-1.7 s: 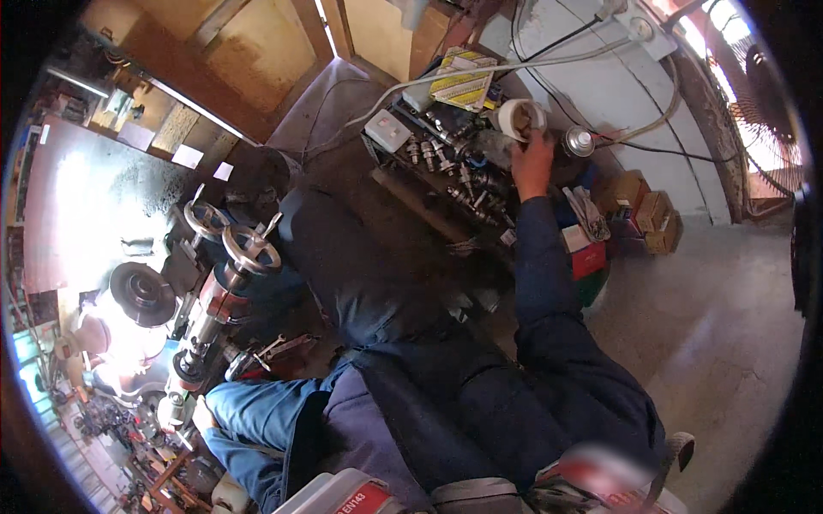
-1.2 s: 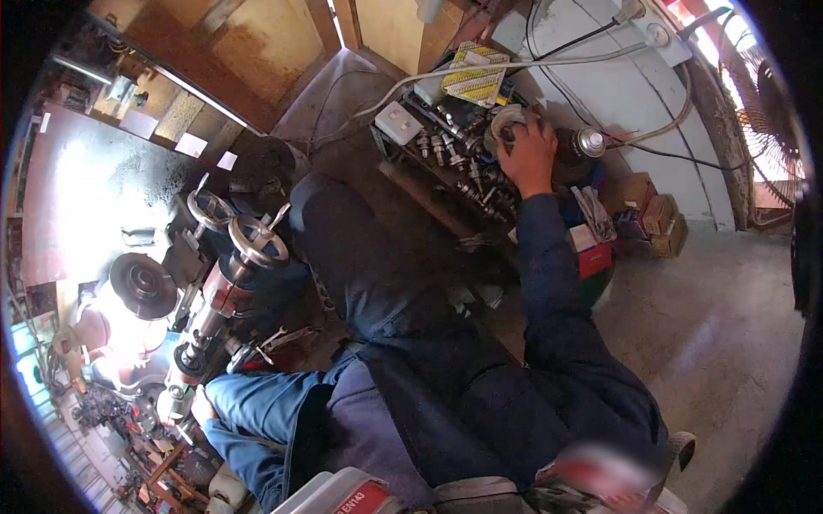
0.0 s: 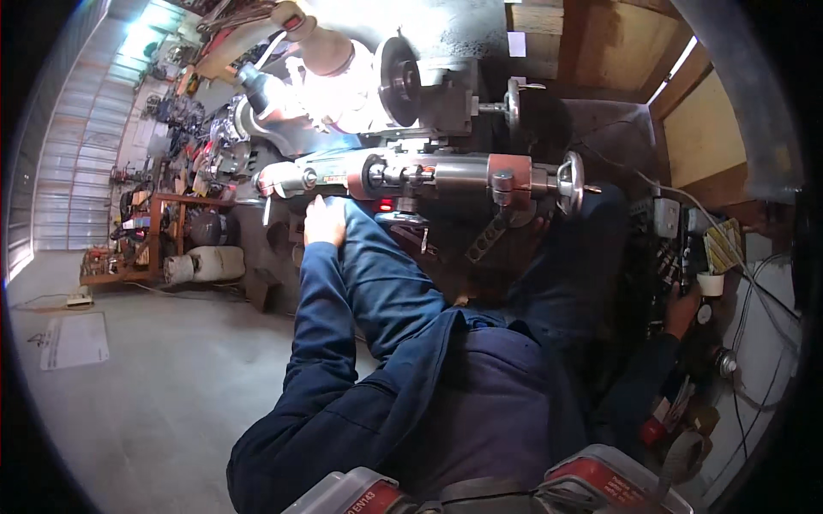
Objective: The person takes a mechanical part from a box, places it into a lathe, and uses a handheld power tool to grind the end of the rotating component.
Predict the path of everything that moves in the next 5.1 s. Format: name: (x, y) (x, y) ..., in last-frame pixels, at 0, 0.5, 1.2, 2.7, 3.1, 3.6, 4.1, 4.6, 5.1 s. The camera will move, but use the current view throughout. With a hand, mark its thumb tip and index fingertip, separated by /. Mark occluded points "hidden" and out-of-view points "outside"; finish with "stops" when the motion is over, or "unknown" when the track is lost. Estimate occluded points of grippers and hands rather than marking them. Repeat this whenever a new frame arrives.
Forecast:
steel camshaft with bearing: (683, 285) (690, 294) (635, 243) (447, 172) (451, 170) (451, 167) (453, 169) (459, 166) (459, 166)
short steel lobed camshaft: (406, 172) (394, 178) (373, 187) hidden (360, 174) (362, 172) (366, 178) (340, 188) (344, 202)
left hand: (342, 203)/(326, 199) (431, 186)/(429, 155) (392, 180)/(389, 176) (381, 162)/(380, 156) (362, 170)/(369, 167) (368, 166)/(374, 167) (364, 173)/(370, 172) (321, 193)/(323, 173) (333, 215)/(347, 185)
right hand: (678, 282)/(695, 279) (686, 287)/(696, 284) (659, 268)/(626, 240) (440, 189)/(417, 160) (445, 188)/(429, 152) (444, 189)/(434, 154) (441, 203)/(430, 150) (432, 206)/(421, 165) (357, 216)/(323, 198)

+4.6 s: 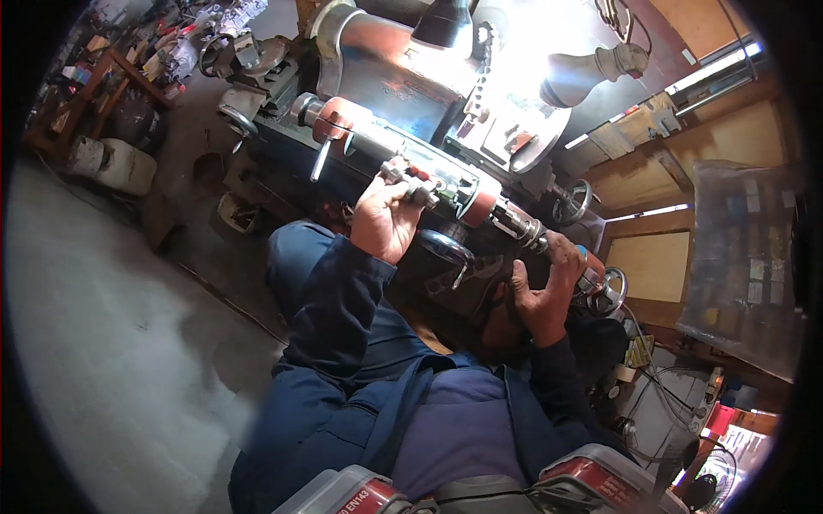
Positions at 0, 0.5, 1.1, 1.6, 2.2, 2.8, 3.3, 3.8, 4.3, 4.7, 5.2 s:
short steel lobed camshaft: (411, 184) (452, 218) (437, 173) (437, 176) (443, 181) (441, 177) (442, 181) (440, 175) stops
left hand: (401, 181)/(410, 158) (447, 230)/(457, 198) (419, 161)/(435, 157) (431, 159)/(439, 160) (439, 167)/(441, 169) (433, 168)/(445, 166) (433, 167)/(438, 163) (436, 167)/(439, 171) (437, 174)/(441, 173) (233, 119)/(245, 116) (202, 141)/(235, 127)
right hand: (523, 264)/(551, 233) (479, 249)/(464, 211) (473, 170)/(475, 144) (499, 178)/(503, 156) (510, 182)/(512, 164) (479, 191)/(474, 151) (490, 208)/(486, 169) (473, 205)/(471, 165) (442, 188)/(450, 168) stops

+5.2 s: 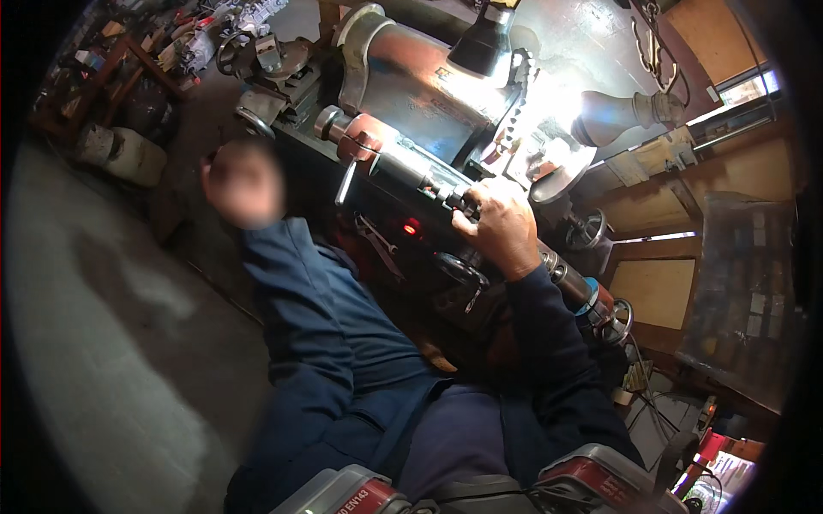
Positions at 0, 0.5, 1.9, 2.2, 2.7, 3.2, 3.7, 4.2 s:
steel locking lever: (346, 182) (346, 182) (346, 181) (355, 177) (353, 142) (370, 137) stops
left hand: (216, 148)/(251, 136) (194, 142)/(238, 123) (338, 107)/(343, 101) stops
right hand: (460, 214)/(474, 198) (458, 214)/(472, 195) (323, 193)/(324, 192) (356, 187)/(343, 191) (347, 196)/(348, 156) (353, 182)/(350, 165) (351, 171)/(353, 159) (352, 177)/(348, 164)

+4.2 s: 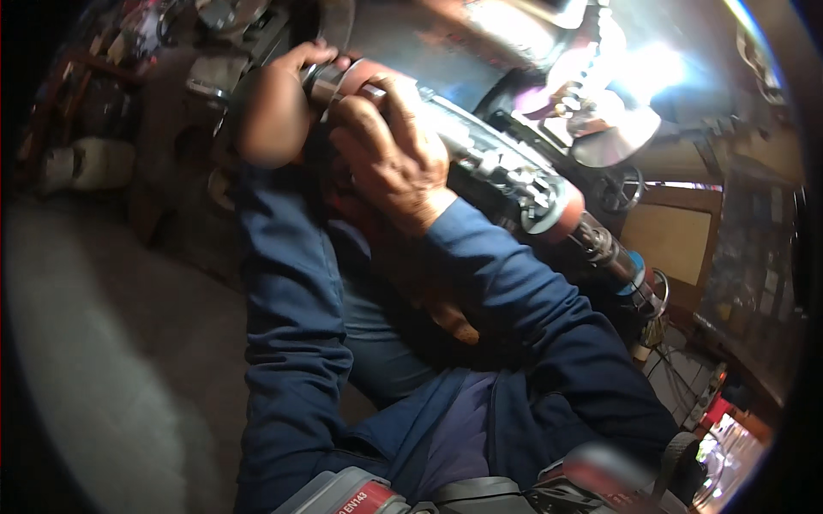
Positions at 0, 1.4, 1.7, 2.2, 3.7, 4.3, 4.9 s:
steel camshaft with bearing: (593, 239) (593, 239) (593, 239) (593, 239) (577, 227) (588, 232) (585, 231)
short steel lobed camshaft: (512, 179) (512, 179) (512, 179) (491, 169) (475, 168) stops
left hand: (328, 48)/(329, 45) (290, 52)/(294, 49) (485, 161)/(494, 153) (498, 199)/(540, 159) (488, 201)/(517, 169) stops
right hand: (351, 146)/(344, 130) (663, 294)/(677, 284) (667, 252)/(681, 243) (659, 285)/(664, 273) (566, 244)/(594, 231) (580, 252)/(603, 223) (579, 253)/(602, 222)

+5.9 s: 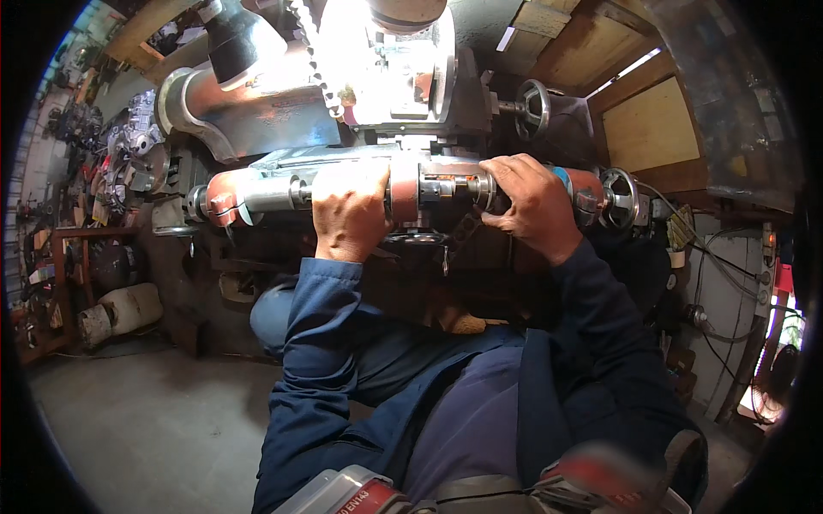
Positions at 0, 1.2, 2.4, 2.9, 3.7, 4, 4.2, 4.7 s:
steel camshaft with bearing: hidden (461, 188) (442, 184) (471, 147) stops
short steel lobed camshaft: (351, 190) (345, 190) (350, 188) (347, 149) stops
red and steel lathe workholding cradle: (405, 189) (405, 189) (405, 189) (405, 189) (405, 187) (407, 172) (404, 147) (400, 151)
steel spindle with round knob: (198, 202) (198, 202) (198, 202) (198, 202) (204, 202) (206, 185) (203, 166) (203, 179)
left hand: (384, 207)/(382, 166) (334, 213)/(307, 175) (346, 175)/(345, 166) (189, 211)/(182, 199) (200, 195)/(187, 179) (207, 162)/(196, 155) (185, 139)/(199, 132) (160, 182)/(177, 157)

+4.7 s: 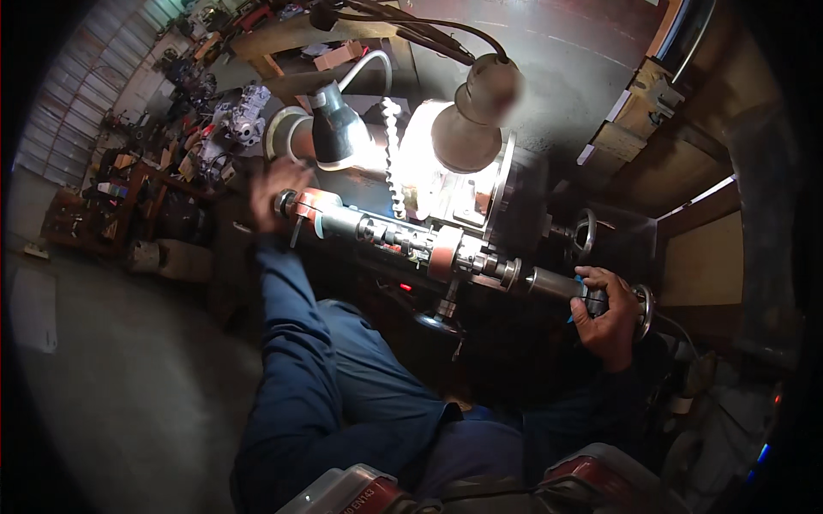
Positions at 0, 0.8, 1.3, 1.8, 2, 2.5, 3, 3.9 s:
red and steel lathe workholding cradle: (445, 253) (455, 261) (493, 255) (504, 254) (502, 255) (499, 248) (520, 241) (512, 241)
steel spindle with round knob: (285, 203) (285, 208) (302, 202) (308, 201) (307, 204) (301, 204) stops
left hand: (248, 190)/(268, 177) (256, 173)/(285, 166) (259, 167)/(290, 162) (265, 172)/(297, 165) (276, 168)/(307, 161) (266, 169)/(295, 160) (281, 159)/(309, 155) (260, 164)/(287, 157)
right hand: (578, 301)/(590, 283) (589, 305)/(602, 291) (598, 304)/(613, 289) (603, 303)/(619, 289) (601, 305)/(618, 291) (600, 300)/(617, 285) (611, 292)/(626, 278) (609, 294)/(623, 282)

